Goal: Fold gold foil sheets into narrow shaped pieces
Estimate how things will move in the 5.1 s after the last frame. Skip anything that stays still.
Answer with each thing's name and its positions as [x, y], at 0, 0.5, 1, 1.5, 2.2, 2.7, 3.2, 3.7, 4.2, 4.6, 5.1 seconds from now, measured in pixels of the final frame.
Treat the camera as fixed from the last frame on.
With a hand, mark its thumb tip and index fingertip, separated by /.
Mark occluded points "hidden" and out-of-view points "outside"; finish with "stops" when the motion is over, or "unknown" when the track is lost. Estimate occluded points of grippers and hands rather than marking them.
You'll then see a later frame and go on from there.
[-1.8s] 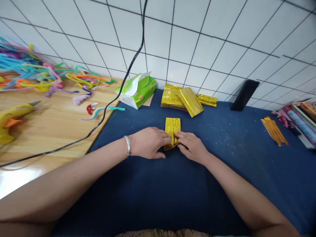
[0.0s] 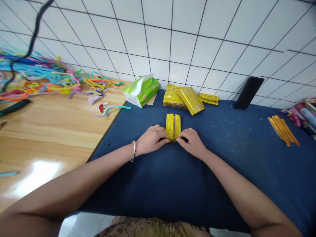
left hand: [169, 140]/[168, 140] [169, 140]/[166, 139] [169, 141]/[163, 140] [167, 139]/[165, 137] [169, 147]/[174, 144] [169, 148]/[176, 143] [169, 151]/[175, 144] [169, 147]/[173, 139] [165, 136]/[164, 134] [162, 132]/[164, 129] [161, 134]/[167, 127]
right hand: [179, 139]/[180, 141] [179, 139]/[181, 141] [178, 140]/[180, 140] [177, 140]/[180, 139] [180, 139]/[178, 136] [182, 135]/[179, 133] [180, 136]/[179, 134] [185, 133]/[184, 126] [187, 133]/[186, 121] [185, 138]/[179, 124] [188, 136]/[179, 127]

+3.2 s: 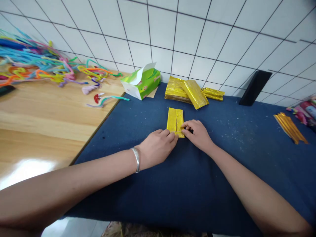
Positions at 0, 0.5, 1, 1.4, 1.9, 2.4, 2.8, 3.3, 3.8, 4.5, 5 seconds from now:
gold foil sheet: [175, 123] [183, 120] [178, 124] [177, 121] [177, 123] [177, 124] [177, 124] [174, 127] [172, 127] [170, 124] [172, 122]
left hand: [173, 146]/[179, 139] [172, 141]/[177, 133] [167, 129]/[166, 127] [164, 125]/[166, 122] [163, 127]/[170, 120] [163, 128]/[171, 117] [163, 127]/[171, 118] [158, 120]/[167, 119] [162, 124]/[169, 119] [171, 144]/[169, 138] [168, 137]/[169, 135]
right hand: [184, 130]/[183, 128] [190, 126]/[189, 118] [192, 126]/[191, 113] [190, 132]/[185, 115] [193, 130]/[184, 119] [192, 129]/[186, 119] [192, 129]/[186, 120] [189, 133]/[180, 130] [183, 137]/[177, 136] stops

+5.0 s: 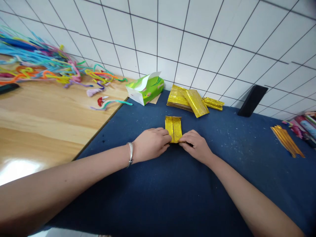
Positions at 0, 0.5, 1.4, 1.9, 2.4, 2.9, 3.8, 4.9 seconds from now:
left hand: [169, 145]/[170, 143] [170, 140]/[167, 141] [169, 146]/[168, 146] [169, 141]/[164, 143] [170, 141]/[163, 143] [170, 142]/[164, 143] [170, 150]/[171, 149] [164, 157]/[172, 149]
right hand: [182, 144]/[179, 143] [183, 140]/[182, 138] [181, 146]/[179, 145] [182, 143]/[180, 138] [181, 144]/[180, 138] [182, 141]/[182, 139] [181, 141]/[181, 139] [175, 157]/[174, 144]

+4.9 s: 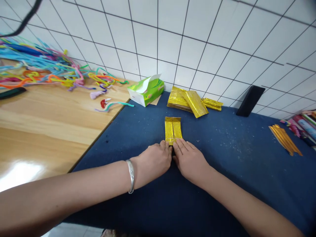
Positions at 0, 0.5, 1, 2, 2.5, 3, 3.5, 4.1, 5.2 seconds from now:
gold foil sheet: [173, 131] [167, 128] [168, 133] [172, 135] [173, 134] stops
left hand: [165, 156]/[172, 149] [168, 145]/[174, 145] [161, 126]/[165, 124] [156, 136]/[164, 137] [157, 136]/[165, 138] [159, 138]/[165, 139] [159, 139]/[166, 137] [161, 135]/[162, 137] [164, 133]/[163, 136]
right hand: [175, 156]/[174, 144] [179, 149]/[174, 138] [181, 147]/[175, 139] [182, 147]/[178, 143] [185, 144]/[180, 142] [184, 146]/[182, 143] [184, 143]/[181, 141] [184, 145]/[181, 141] [185, 139]/[186, 142]

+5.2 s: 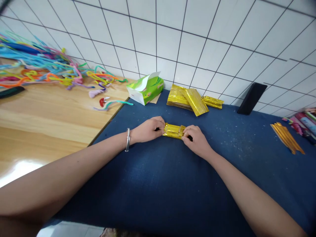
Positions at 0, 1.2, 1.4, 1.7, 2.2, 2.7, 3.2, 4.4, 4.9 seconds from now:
left hand: [164, 131]/[163, 134] [164, 133]/[165, 135] [166, 137]/[164, 139] [165, 138]/[165, 139] [163, 134]/[164, 135] [162, 134]/[167, 135] [163, 134]/[165, 135] [163, 128]/[163, 132] [163, 129]/[162, 131]
right hand: [185, 137]/[186, 140] [185, 135]/[183, 136] [184, 138]/[178, 135] [182, 140]/[176, 135] [186, 139]/[179, 137] [186, 139]/[180, 136] [186, 137]/[182, 137] [184, 131]/[182, 132] [185, 131]/[183, 133]

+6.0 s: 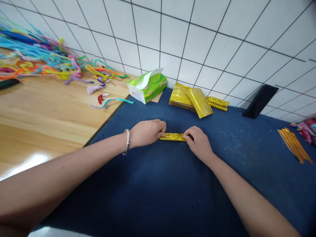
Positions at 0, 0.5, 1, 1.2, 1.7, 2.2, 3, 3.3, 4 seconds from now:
left hand: [164, 133]/[162, 133] [164, 135]/[163, 135] [164, 134]/[163, 134] [164, 133]/[164, 133] [165, 131]/[165, 131] [165, 134]/[164, 135] [168, 149]/[172, 143] [164, 150]/[172, 141] [165, 148]/[172, 139]
right hand: [187, 136]/[186, 138] [186, 136]/[182, 134] [186, 138]/[183, 137] [185, 138]/[182, 135] [188, 137]/[182, 133] [189, 140]/[185, 139] [185, 143]/[178, 137] [187, 145]/[182, 141] [180, 152]/[181, 137]

